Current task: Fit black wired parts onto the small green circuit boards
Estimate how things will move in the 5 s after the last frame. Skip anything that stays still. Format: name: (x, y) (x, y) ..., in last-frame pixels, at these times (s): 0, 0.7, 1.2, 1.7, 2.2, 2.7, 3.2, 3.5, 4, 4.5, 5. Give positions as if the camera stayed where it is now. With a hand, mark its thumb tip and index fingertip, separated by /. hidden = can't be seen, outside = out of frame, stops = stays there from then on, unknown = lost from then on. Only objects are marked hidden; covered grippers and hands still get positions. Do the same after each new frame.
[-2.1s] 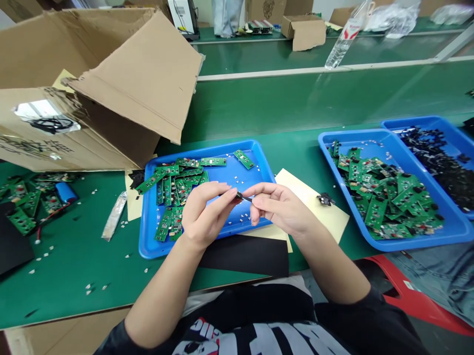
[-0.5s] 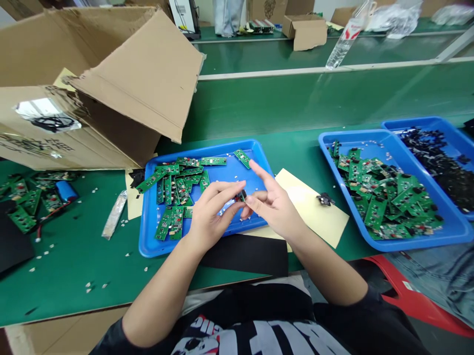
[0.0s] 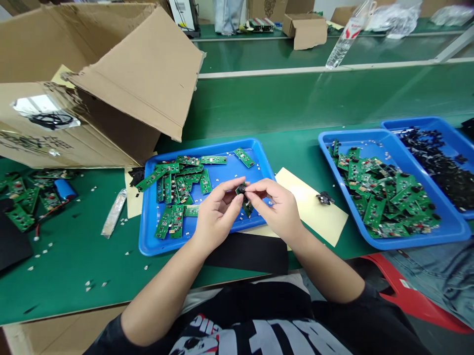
small green circuit board: (245, 200) (244, 210) (240, 204) (235, 196) (246, 205) (401, 182) hidden hidden hidden hidden hidden
small clump of black scraps: (324, 198) (324, 198) (324, 198) (324, 198) (324, 198) (324, 198) (324, 198) (324, 198) (324, 198) (324, 198) (314, 194)
left hand: (243, 199)/(247, 181) (242, 197)/(246, 190) (235, 189)/(233, 181) (230, 181)/(228, 178) (246, 190)/(239, 184) (258, 197)/(252, 185) (263, 203)/(257, 194) (261, 203)/(258, 196) (305, 212)/(293, 215) (326, 205)/(313, 205) (314, 194)/(309, 197)
right hand: (249, 195)/(245, 196) (248, 193)/(247, 202) (242, 200)/(245, 164) (236, 202)/(234, 170) (245, 209)/(252, 178) (399, 174)/(415, 157) (350, 184)/(343, 186) (325, 192)/(318, 193) (312, 217)/(294, 207) (332, 218)/(333, 200) (317, 200)/(311, 193)

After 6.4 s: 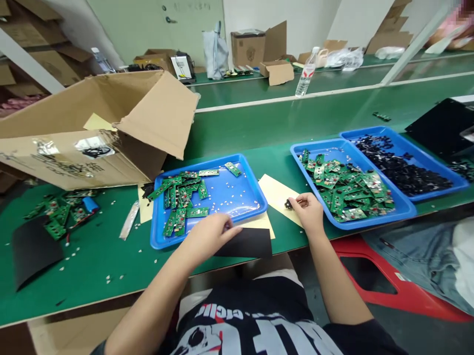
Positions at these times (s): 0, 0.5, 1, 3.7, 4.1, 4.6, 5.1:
small green circuit board: (157, 192) (157, 192) (157, 192) (157, 192) (161, 195) (186, 191) (211, 201)
long thin black strip: hidden hidden hidden (279, 234) (251, 212) (229, 197) (228, 194)
flat black rectangular sheet: (238, 243) (228, 246) (228, 254) stops
left hand: (241, 228)/(233, 233) (206, 248)/(186, 243) (203, 256)/(195, 249) (176, 222)/(176, 212) (162, 198)/(154, 206) (196, 192)/(191, 193) (215, 193)/(218, 191)
right hand: (290, 198)/(297, 201) (295, 192)/(293, 192) (241, 265)/(233, 255) (287, 191)/(291, 180) (244, 193)/(247, 169) (224, 183)/(221, 185) (222, 193)/(216, 193)

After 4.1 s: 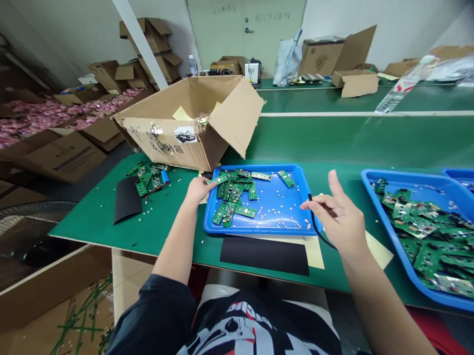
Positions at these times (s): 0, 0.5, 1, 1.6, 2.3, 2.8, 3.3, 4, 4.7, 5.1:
small green circuit board: (218, 180) (252, 185) (269, 201) (272, 206) (272, 199) (273, 197) (275, 196) (276, 200) stops
long thin black strip: (315, 226) (293, 203) (288, 199) (285, 197) (279, 194) (289, 193) (301, 192) (292, 216) (282, 205) (286, 205)
left hand: (218, 184)/(210, 188) (261, 188)/(253, 188) (275, 194)/(275, 193) (276, 195)/(279, 194) (274, 192)/(274, 199) (283, 204)/(279, 213) (276, 202)/(284, 188) (274, 202)/(278, 198) (278, 206)/(279, 197) (280, 211)/(280, 195)
right hand: (311, 204)/(322, 179) (290, 188)/(286, 188) (282, 196)/(275, 194) (279, 195)/(276, 199) (284, 195)/(275, 195) (283, 200)/(274, 198) (461, 189)/(441, 174) (284, 206)/(278, 199) (285, 205)/(285, 207) (286, 200)/(281, 202)

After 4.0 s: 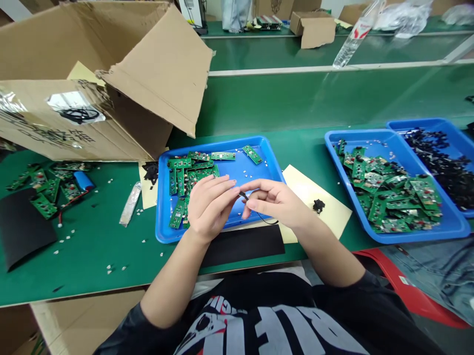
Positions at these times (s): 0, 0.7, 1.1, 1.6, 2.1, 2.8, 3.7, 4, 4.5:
small green circuit board: (238, 194) (240, 197) (241, 196) (241, 194) (247, 195) (240, 191) (246, 195) (250, 200) (240, 200)
long thin black strip: (259, 213) (246, 200) (251, 199) (249, 193) (254, 191) (248, 199) (267, 195) stops
left hand: (237, 196)/(240, 193) (243, 201)/(241, 193) (245, 207)/(241, 189) (248, 208)/(242, 187) (247, 207)/(252, 186) (242, 199)/(237, 181) (246, 207)/(247, 184) (248, 209)/(247, 182) (238, 192)/(248, 189)
right hand: (248, 203)/(241, 193) (249, 201)/(250, 201) (251, 194)/(246, 195) (249, 198)/(247, 188) (258, 191)/(251, 194) (249, 202)/(251, 205) (256, 193)/(255, 199) stops

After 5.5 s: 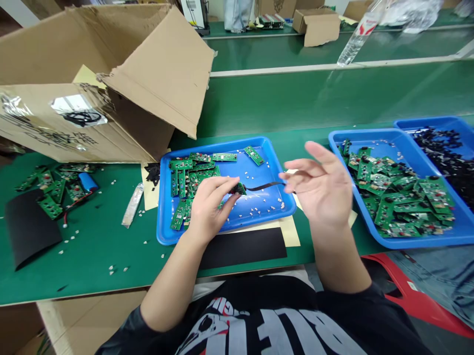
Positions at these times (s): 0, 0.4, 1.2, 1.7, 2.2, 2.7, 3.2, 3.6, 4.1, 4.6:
small green circuit board: (238, 189) (243, 196) (237, 197) (241, 198) (246, 209) (241, 215) (250, 186) (255, 182) (253, 182) (251, 190)
long thin black strip: (264, 185) (261, 200) (252, 199) (262, 194) (267, 198) (249, 216) (248, 197) (241, 193) hidden hidden
left hand: (239, 196)/(244, 180) (236, 200)/(247, 199) (232, 197)/(238, 196) (235, 205)/(244, 206) (241, 209)/(248, 213) (251, 221)/(243, 214) (248, 209)/(247, 179) (239, 199)/(244, 186) (245, 199)/(240, 184) (245, 198)/(253, 189)
right hand: (332, 171)/(309, 140) (259, 200)/(249, 190) (255, 200)/(254, 204) (257, 196)/(257, 201) (255, 204)/(255, 207) (248, 216)/(246, 215) (254, 200)/(244, 199) (250, 197)/(241, 193) (250, 195)/(242, 197) (251, 193)/(248, 202)

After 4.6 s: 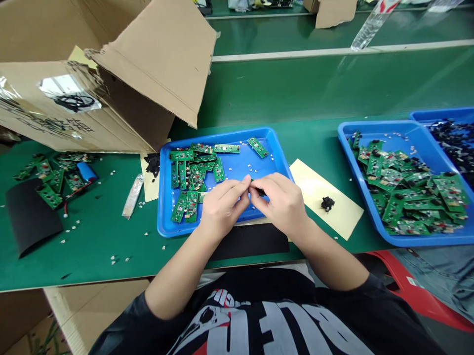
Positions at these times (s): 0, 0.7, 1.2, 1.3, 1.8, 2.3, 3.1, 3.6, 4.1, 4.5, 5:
small green circuit board: (254, 182) (251, 194) (254, 197) (256, 194) (403, 187) hidden hidden hidden hidden hidden hidden
small green circuit board: hidden hidden hidden hidden hidden hidden (215, 150) (244, 172) (242, 172) (245, 175) (249, 187)
long thin black strip: hidden (267, 180) (269, 182) (273, 180) (417, 189) (456, 196) (279, 177) (270, 165) (264, 178) stops
left hand: (248, 191)/(256, 181) (247, 183)/(243, 176) (249, 185)/(247, 179) (252, 190)/(250, 177) (257, 194)/(253, 178) (214, 168)/(209, 157) (216, 148)/(221, 157) (244, 184)/(245, 162) (239, 173)/(243, 159) (252, 176)/(249, 157) (255, 179)/(256, 168)
right hand: (254, 186)/(250, 195) (262, 197)/(265, 172) (262, 206)/(267, 175) (263, 204)/(269, 173) (403, 184)/(426, 181) (432, 195)/(451, 190) (272, 176)/(263, 173) (264, 166)/(260, 159) (258, 179)/(254, 169) (263, 179)/(252, 174) (263, 175)/(259, 172)

